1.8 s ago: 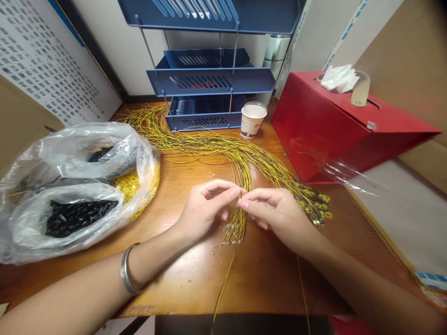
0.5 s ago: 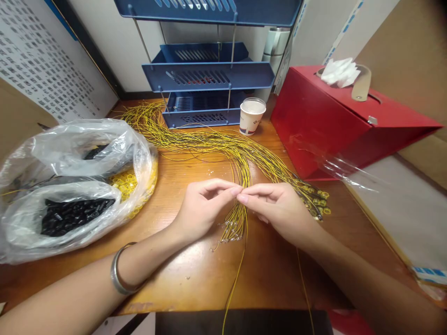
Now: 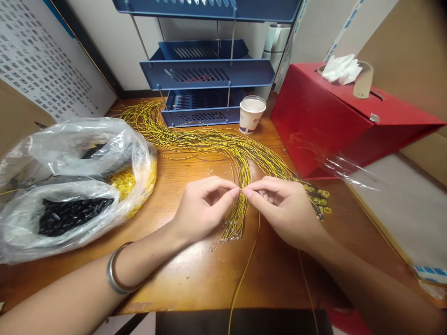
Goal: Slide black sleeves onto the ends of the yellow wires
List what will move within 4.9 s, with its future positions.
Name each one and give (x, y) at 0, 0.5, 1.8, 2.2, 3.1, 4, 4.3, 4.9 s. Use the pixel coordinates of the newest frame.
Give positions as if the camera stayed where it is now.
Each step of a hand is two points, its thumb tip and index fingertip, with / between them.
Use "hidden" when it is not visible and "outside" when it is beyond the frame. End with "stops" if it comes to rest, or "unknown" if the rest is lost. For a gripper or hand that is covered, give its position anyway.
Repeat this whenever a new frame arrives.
single yellow wire: (247, 263) (251, 264) (253, 269) stops
right hand: (245, 192)/(241, 199) (247, 193)/(244, 200) (246, 194)/(243, 202) (246, 195)/(244, 205) (246, 198)/(247, 208) (243, 193)/(237, 196) (245, 191)/(241, 195) (245, 191)/(241, 194)

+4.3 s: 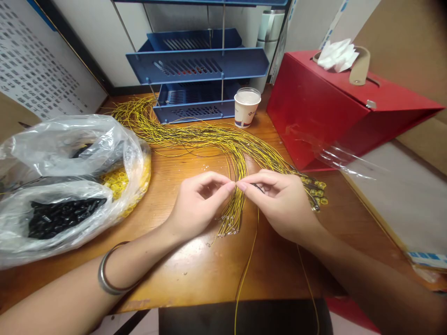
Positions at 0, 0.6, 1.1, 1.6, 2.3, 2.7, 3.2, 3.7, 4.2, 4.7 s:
left hand: (238, 187)/(234, 191) (232, 190)/(241, 186) (232, 191)/(233, 194) (237, 192)/(236, 197) (231, 194)/(238, 178) (233, 193)/(236, 189) (235, 186)/(233, 196) (238, 187)/(234, 197) (232, 193)/(227, 199) (230, 181)/(229, 200)

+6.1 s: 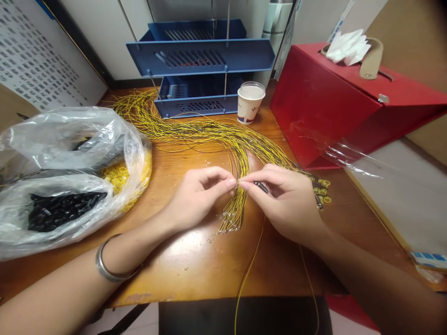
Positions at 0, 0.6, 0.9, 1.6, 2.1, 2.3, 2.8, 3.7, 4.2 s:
left hand: (237, 182)/(236, 190) (230, 190)/(226, 197) (231, 187)/(224, 195) (227, 188)/(238, 178) (228, 196)/(235, 186) (228, 195)/(231, 188) (238, 182)/(232, 189) (231, 187)/(224, 194) (228, 173)/(227, 181)
right hand: (244, 183)/(240, 184) (241, 189)/(237, 192) (242, 185)/(238, 190) (242, 182)/(239, 192) (239, 186)/(239, 193) (240, 186)/(239, 194) (243, 184)/(240, 186) (240, 189)/(236, 194) (243, 183)/(239, 190)

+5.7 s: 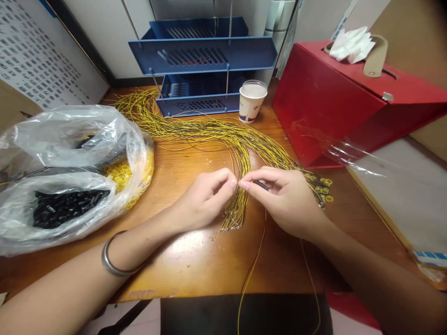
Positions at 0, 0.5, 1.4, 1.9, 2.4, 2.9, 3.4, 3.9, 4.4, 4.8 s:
left hand: (239, 182)/(228, 197) (238, 175)/(224, 203) (235, 182)/(236, 185) (235, 179)/(225, 195) (234, 179)/(237, 170) (236, 183)/(237, 185) (235, 180)/(229, 193) (229, 165)/(223, 187) (236, 189)/(239, 183) (232, 178)/(228, 191)

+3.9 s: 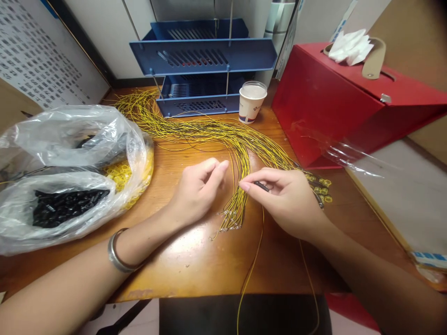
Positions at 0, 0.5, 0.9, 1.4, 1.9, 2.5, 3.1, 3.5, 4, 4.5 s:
left hand: (229, 165)/(222, 187) (235, 189)/(239, 184) (232, 178)/(227, 192) (229, 168)/(210, 193) (234, 199)/(238, 188) (236, 203)/(230, 203) (232, 184)/(207, 211) (243, 209)/(229, 200) (238, 197)/(215, 213) (247, 218)/(225, 200)
right hand: (244, 185)/(240, 189) (243, 186)/(238, 188) (242, 184)/(239, 188) (245, 183)/(242, 186) (241, 192)/(238, 194) (240, 197)/(238, 202) (241, 193)/(238, 197) (239, 197)/(237, 204) (236, 205)/(236, 206) (240, 196)/(239, 202)

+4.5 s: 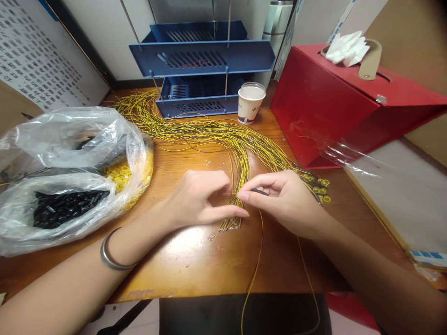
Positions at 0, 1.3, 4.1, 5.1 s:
left hand: (246, 218)/(224, 200) (234, 196)/(227, 203) unknown
right hand: (239, 197)/(238, 202) (238, 195)/(236, 199) (243, 186)/(242, 191) (245, 184)/(242, 189)

